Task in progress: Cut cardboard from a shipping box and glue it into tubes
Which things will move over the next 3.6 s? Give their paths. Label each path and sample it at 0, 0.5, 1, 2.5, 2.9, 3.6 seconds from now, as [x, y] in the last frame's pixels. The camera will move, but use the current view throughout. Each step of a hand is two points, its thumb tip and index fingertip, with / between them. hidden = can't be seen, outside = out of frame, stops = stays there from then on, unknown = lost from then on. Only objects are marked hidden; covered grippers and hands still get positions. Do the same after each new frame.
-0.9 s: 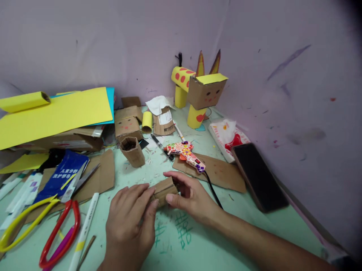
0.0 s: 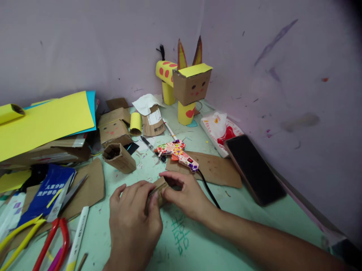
brown cardboard tube: [156, 192] [157, 189] [151, 234] [174, 263] [172, 264] [167, 235]
left hand: [153, 193]/[156, 188] [154, 197]/[161, 190] [134, 205]/[141, 195] [163, 234]/[162, 224] [164, 226]/[158, 224] [151, 215]/[148, 214]
right hand: [163, 191]/[155, 176] [162, 191]/[164, 177] [163, 203]/[164, 208] [167, 234]/[165, 237] [163, 229]/[165, 228] [157, 215]/[153, 192]

